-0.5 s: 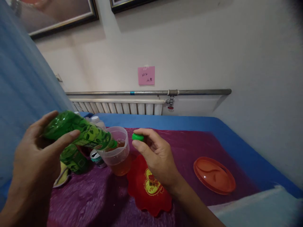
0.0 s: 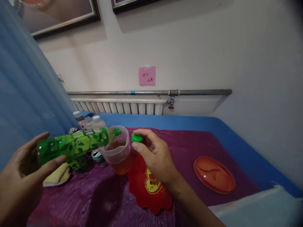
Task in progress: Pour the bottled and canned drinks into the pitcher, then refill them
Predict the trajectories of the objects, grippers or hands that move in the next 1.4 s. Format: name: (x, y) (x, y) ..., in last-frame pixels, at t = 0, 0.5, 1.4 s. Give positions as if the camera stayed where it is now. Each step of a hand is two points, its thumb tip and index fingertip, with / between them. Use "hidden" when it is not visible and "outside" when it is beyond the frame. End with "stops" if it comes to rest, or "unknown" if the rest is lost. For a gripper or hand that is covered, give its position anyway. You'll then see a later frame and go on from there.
green tea bottle: hidden (85, 160) (113, 190)
green bottle cap: (137, 138) (131, 142) (119, 155)
right hand: (134, 143)/(132, 134) (128, 146)/(126, 136) (116, 164)/(113, 145)

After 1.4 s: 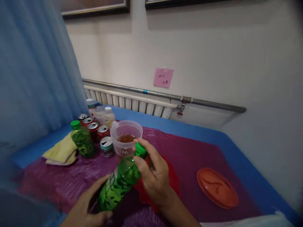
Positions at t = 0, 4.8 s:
green tea bottle: (119, 182) (93, 150)
green bottle cap: (141, 149) (86, 133)
orange pitcher lid: (217, 188) (231, 190)
left hand: (109, 207)/(109, 176) (122, 223)/(128, 214)
right hand: (136, 158)/(138, 139) (244, 192)/(247, 194)

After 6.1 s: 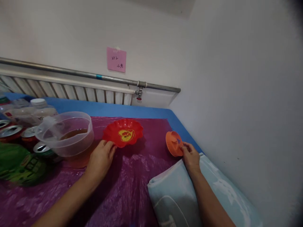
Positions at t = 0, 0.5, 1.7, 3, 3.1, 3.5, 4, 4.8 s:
orange pitcher lid: (174, 144) (174, 145) (172, 147) (164, 153) (163, 153) (162, 152) stops
red scalloped plate: (124, 132) (118, 124) stops
folded light blue blanket: (189, 194) (189, 194) (202, 208) stops
left hand: (114, 146)/(113, 148) (118, 137)/(112, 135) (167, 211)/(167, 183) (144, 204)/(151, 195) (141, 211)/(151, 202) (121, 213)/(123, 187) (98, 223)/(97, 194) (93, 201)/(95, 181)
right hand: (181, 145)/(180, 142) (181, 145)/(180, 142) (180, 143)/(180, 143) (172, 154)/(171, 151) (172, 154)/(171, 151) (170, 154)/(170, 151) (171, 154)/(171, 151) (167, 153)/(167, 149)

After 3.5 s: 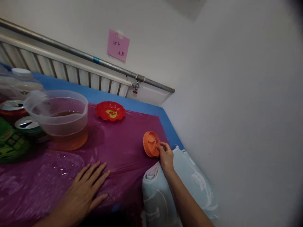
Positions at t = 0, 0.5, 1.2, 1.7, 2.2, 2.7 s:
orange pitcher lid: (151, 144) (151, 144) (150, 143) (117, 150) (88, 157) (53, 93)
left hand: (108, 192)/(112, 170) (86, 200)/(86, 175) (83, 179)/(86, 161) (97, 160)/(101, 149) (62, 159)/(73, 148) (50, 83)/(49, 89)
right hand: (158, 145)/(158, 143) (159, 146)/(159, 143) (156, 144)/(157, 141) (103, 159)/(103, 153) (90, 158)/(87, 157) (118, 134)/(115, 132)

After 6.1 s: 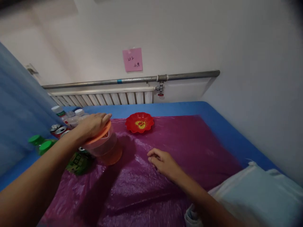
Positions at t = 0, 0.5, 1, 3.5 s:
orange pitcher lid: (98, 134) (92, 133) stops
right hand: (150, 159)/(148, 159) (155, 147)/(152, 145) (143, 133)/(140, 134) unknown

